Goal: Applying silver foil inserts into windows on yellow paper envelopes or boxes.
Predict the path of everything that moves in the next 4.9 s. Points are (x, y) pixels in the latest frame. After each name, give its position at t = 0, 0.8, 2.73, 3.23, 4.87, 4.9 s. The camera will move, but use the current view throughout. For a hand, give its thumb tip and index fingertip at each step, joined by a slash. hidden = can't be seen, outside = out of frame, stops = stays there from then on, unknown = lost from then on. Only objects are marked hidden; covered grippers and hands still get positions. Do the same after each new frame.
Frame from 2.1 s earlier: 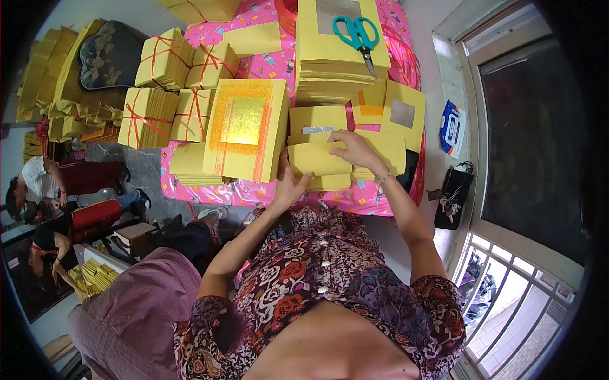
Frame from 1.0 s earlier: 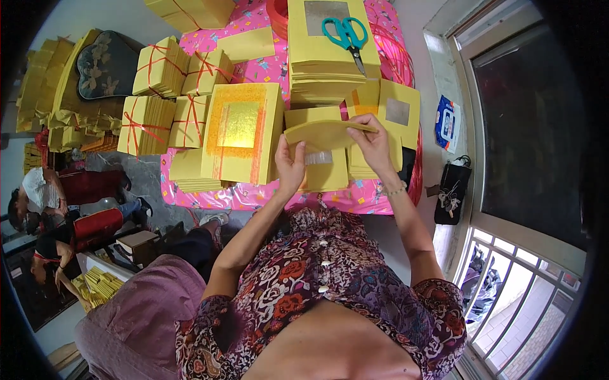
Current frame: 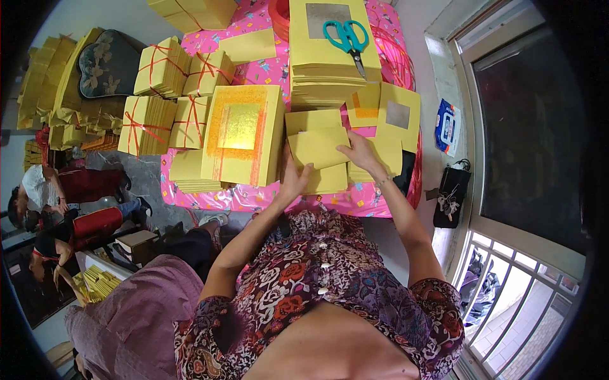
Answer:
yellow joss paper sheaf with silver foil: (319, 148) (318, 147) (317, 147) (316, 146) (368, 154) (368, 153)
left hand: (309, 164)/(296, 144) (328, 187)/(324, 157) (332, 193)/(322, 158) (331, 198)/(325, 160) (350, 193)/(360, 167) (350, 194)/(360, 168)
right hand: (338, 146)/(340, 137) (334, 146)/(341, 129) (332, 169)/(336, 163) (331, 163)/(336, 160) (387, 164)/(393, 161) (387, 165)/(393, 162)

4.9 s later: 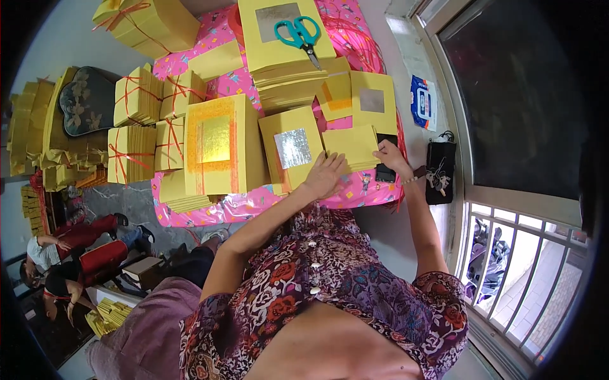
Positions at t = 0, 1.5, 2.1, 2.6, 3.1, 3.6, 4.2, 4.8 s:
yellow joss paper sheaf with silver foil: (293, 148) (295, 149) (296, 149) (295, 149) (295, 148) (295, 150) (294, 133) (293, 132)
left hand: (339, 188)/(345, 160) (285, 194)/(285, 172) (287, 196)/(287, 176) (287, 195)/(287, 176) (292, 196)/(285, 178) (284, 188)/(282, 170) (307, 172)/(300, 142) (309, 168)/(299, 139)
right hand: (373, 153)/(378, 149) (324, 184)/(325, 168) (322, 187)/(320, 170) (323, 188)/(317, 172) (320, 185)/(318, 175) (319, 170)/(319, 166) (304, 117)/(305, 113) (291, 119)/(289, 113)

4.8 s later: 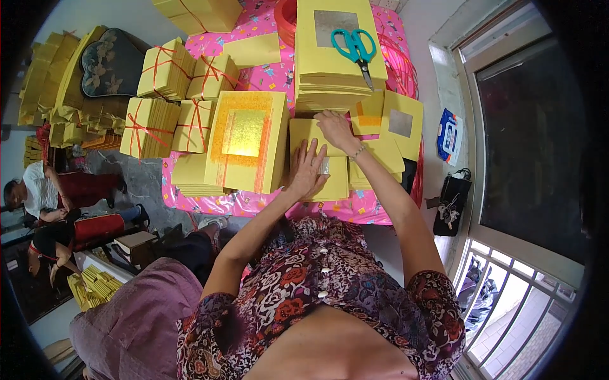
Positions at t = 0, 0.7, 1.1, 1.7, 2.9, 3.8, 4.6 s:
yellow joss paper sheaf with silver foil: (318, 138) (318, 139) (317, 139) (319, 136) (318, 138) (378, 143) (372, 158)
left hand: (327, 177)/(324, 146) (326, 177)/(324, 147) (327, 176)/(323, 147) (328, 180)/(323, 148) (315, 164)/(312, 158) (357, 175)/(355, 164) (350, 182)/(351, 176)
right hand: (319, 124)/(318, 118) (319, 126)/(317, 117) (317, 126)/(314, 118) (330, 153)/(334, 148) (325, 158)/(328, 153) (395, 150)/(402, 136) (386, 163)/(395, 149)

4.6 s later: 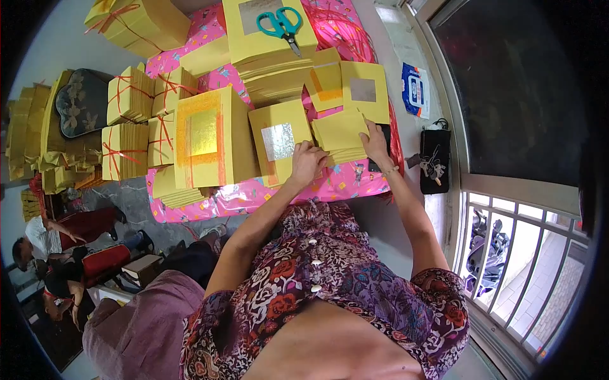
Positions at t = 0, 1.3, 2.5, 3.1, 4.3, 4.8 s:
left hand: (325, 160)/(324, 153) (331, 156)/(335, 142) (297, 179)/(292, 156) (278, 187)/(272, 169) (273, 174)/(269, 165) (281, 184)/(279, 172)
right hand: (359, 134)/(365, 117) (332, 121)/(334, 113) (315, 144)/(316, 139) (311, 177)/(308, 167) (316, 176)/(315, 164) (316, 172)/(318, 168)

